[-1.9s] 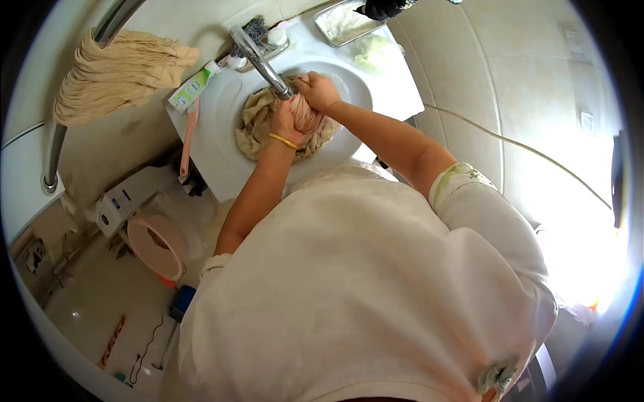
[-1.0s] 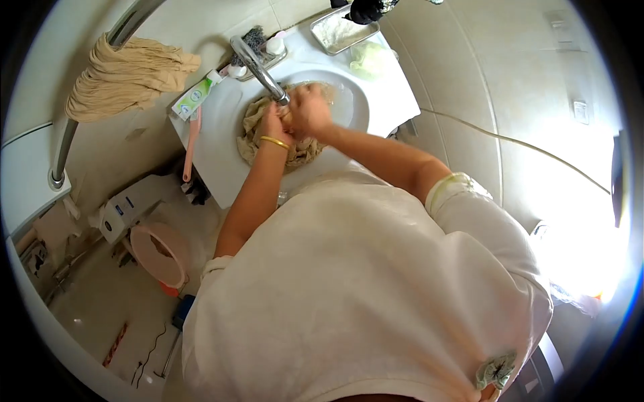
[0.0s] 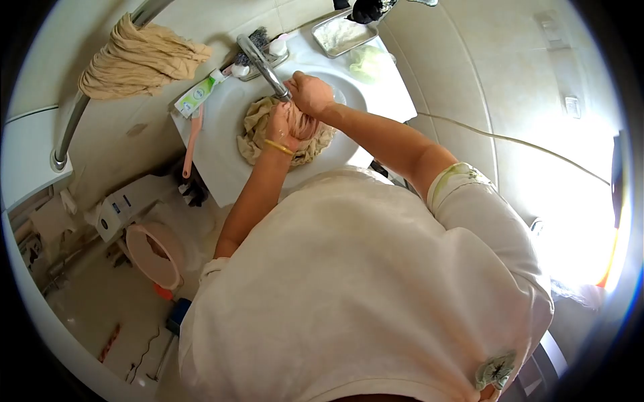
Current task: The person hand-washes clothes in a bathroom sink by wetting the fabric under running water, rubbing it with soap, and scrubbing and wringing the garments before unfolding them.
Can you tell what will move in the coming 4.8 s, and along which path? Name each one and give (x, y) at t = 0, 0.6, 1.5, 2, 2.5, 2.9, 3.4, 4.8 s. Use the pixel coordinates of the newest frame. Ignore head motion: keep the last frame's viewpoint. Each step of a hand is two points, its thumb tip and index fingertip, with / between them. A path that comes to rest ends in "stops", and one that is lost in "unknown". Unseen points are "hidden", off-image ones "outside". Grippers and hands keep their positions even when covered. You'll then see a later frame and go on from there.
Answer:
pink garment: (301, 122) (291, 120) (297, 120) (301, 128) (298, 132) (282, 123) (307, 129) (287, 119)
left hand: (281, 100)/(298, 95) (257, 101)/(287, 97) (271, 98)/(291, 96) (284, 103)/(294, 104) (286, 101)/(300, 98) (285, 105)/(292, 106) (292, 105)/(301, 104) (289, 100)/(300, 103)
right hand: (286, 86)/(296, 85) (337, 45)/(336, 42) (307, 94)/(315, 88) (293, 89)/(302, 88) (286, 97)/(297, 95) (277, 115)/(287, 107) (295, 91)/(303, 90) (285, 107)/(292, 104)

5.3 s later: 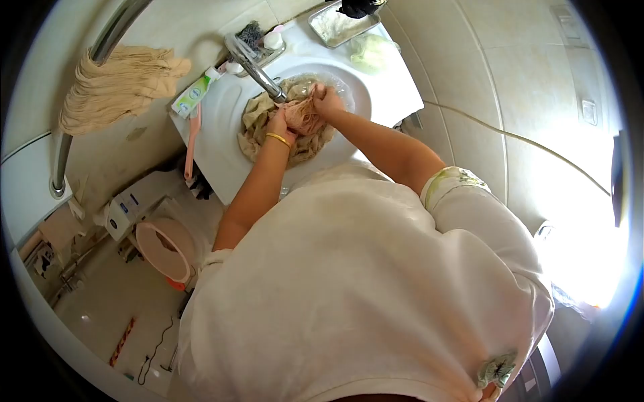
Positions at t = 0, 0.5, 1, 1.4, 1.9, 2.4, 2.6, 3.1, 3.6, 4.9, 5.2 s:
pink garment: (304, 116) (294, 120) (303, 116) (309, 113) (304, 113) (307, 110) (299, 117) (301, 115) (303, 113) (297, 130) (306, 127)
left hand: (284, 103)/(295, 100) (278, 93)/(293, 92) (284, 106)/(295, 102) (285, 98)/(296, 97) (287, 92)/(305, 86) (285, 100)/(295, 99) (279, 105)/(292, 104) (273, 98)/(288, 97) (285, 101)/(297, 100) stops
right hand: (316, 93)/(325, 92) (291, 84)/(298, 87) (278, 109)/(287, 102) (321, 88)/(329, 88) (299, 77)/(307, 82) (316, 83)/(329, 85) (300, 97)/(308, 94) (277, 113)/(283, 104) (314, 100)/(323, 92) (283, 92)/(293, 97) (287, 82)/(299, 90)

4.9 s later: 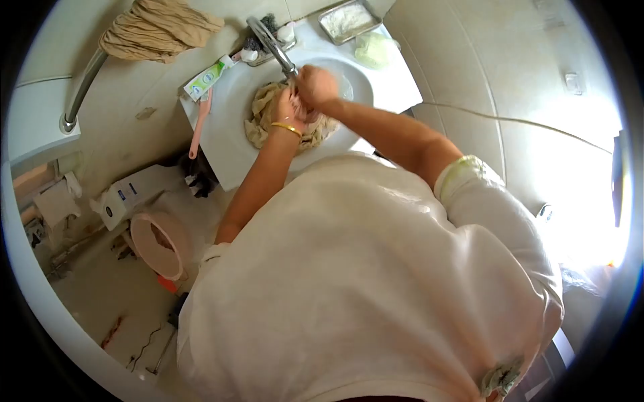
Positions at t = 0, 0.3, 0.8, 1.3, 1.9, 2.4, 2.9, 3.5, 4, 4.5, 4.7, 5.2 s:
pink garment: (305, 111) (313, 108) (308, 103) (303, 96) (298, 104) (326, 121) (317, 129) (329, 107) (335, 82) (317, 93) (334, 96) (314, 97)
pale green soap in a mesh bag: (374, 50) (374, 50) (374, 50) (374, 50) (374, 50) (374, 50) (374, 50) (374, 50) (369, 49) (327, 69) (342, 53) (322, 79)
left hand: (290, 86)/(304, 83) (297, 86)/(306, 86) (282, 85)/(296, 84) (275, 88)/(279, 78) (273, 94)/(274, 83) (303, 88)/(324, 85) (299, 81)/(319, 83) (302, 72)/(335, 79) (320, 77)/(327, 71) (320, 83)/(325, 72) (324, 97)/(326, 83) (321, 93)/(322, 88)
right hand: (294, 74)/(302, 81) (298, 65)/(308, 75) (280, 96)/(289, 99) (336, 57)/(325, 66) (327, 84)/(322, 85) (304, 73)/(312, 70) (306, 86)/(309, 80) (330, 68)/(332, 61) (371, 62)/(380, 34) (325, 79)/(338, 53) (341, 58)/(356, 44) (323, 90)/(337, 66)

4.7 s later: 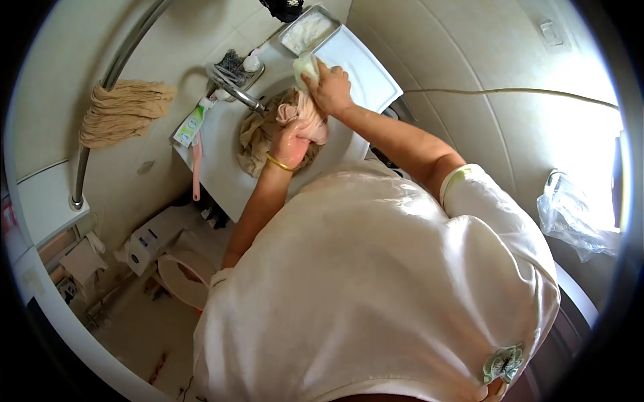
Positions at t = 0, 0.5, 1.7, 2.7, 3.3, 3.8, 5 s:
pink garment: (306, 117) (286, 124) (291, 130) (301, 132) (304, 131) (306, 131) (294, 128)
pale green soap in a mesh bag: (307, 69) (293, 102) (347, 64) stops
left hand: (296, 121)/(295, 106) (292, 118)/(292, 114) (266, 113)/(280, 108) (274, 111)/(286, 109) (272, 108)/(285, 105) (277, 111)/(290, 106) (267, 108)/(278, 104)
right hand: (303, 77)/(316, 57) (293, 115)/(301, 87) (270, 98)/(280, 97) (277, 91)/(285, 99) (263, 119)/(274, 120) (277, 90)/(288, 96) (272, 93)/(278, 96)

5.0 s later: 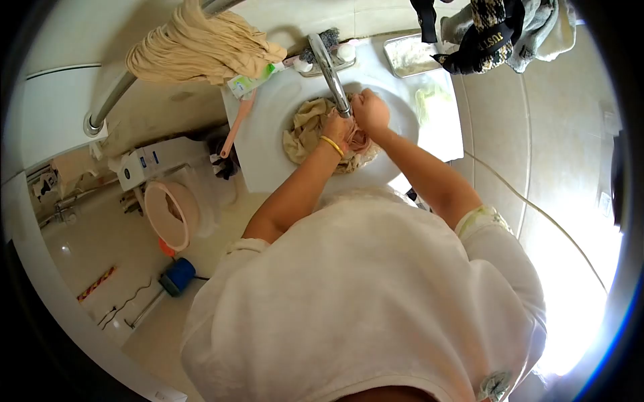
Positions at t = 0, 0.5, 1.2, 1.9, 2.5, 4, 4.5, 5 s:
pink garment: (357, 139) (362, 130) (363, 129) (364, 129) (350, 141) hidden (347, 127) (336, 134)
left hand: (340, 104)/(352, 106) (347, 106)/(353, 109) (330, 113)/(342, 112) (352, 105)/(362, 108) (340, 110)/(352, 110) (333, 108)/(345, 109) (305, 106)/(330, 104) (334, 113)/(353, 115)
right hand: (355, 95)/(359, 100) (374, 105)/(381, 106) (331, 116)/(339, 116) (376, 99)/(379, 106) (346, 108)/(351, 110) (335, 123)/(342, 123) (379, 98)/(363, 103) (332, 138)/(337, 123)

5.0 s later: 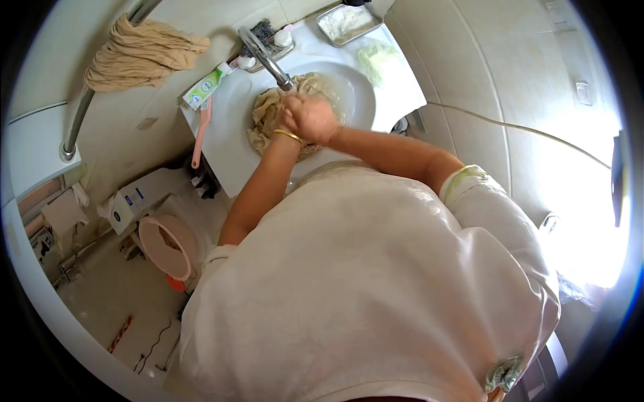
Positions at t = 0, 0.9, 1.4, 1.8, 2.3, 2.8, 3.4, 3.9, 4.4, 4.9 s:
pink garment: (290, 113) (304, 98) (311, 120) (314, 108) (305, 112) (313, 108) (306, 105) (316, 100) (295, 101) (310, 120)
left hand: (284, 96)/(303, 93) (296, 90)/(306, 90) (300, 88)/(312, 90) (289, 101)/(299, 101) (290, 90)/(303, 89) (293, 96)/(305, 95) (289, 84)/(305, 81) (295, 89)/(308, 86) (287, 92)/(301, 91) (292, 86)/(309, 85)
right hand: (284, 115)/(287, 101) (289, 103)/(295, 95) (299, 84)/(307, 84) (320, 89)/(322, 82) (300, 79)/(307, 82) (321, 92)/(329, 90) (296, 76)/(306, 74) (320, 78)/(328, 79) (282, 121)/(286, 111) (295, 86)/(302, 85)

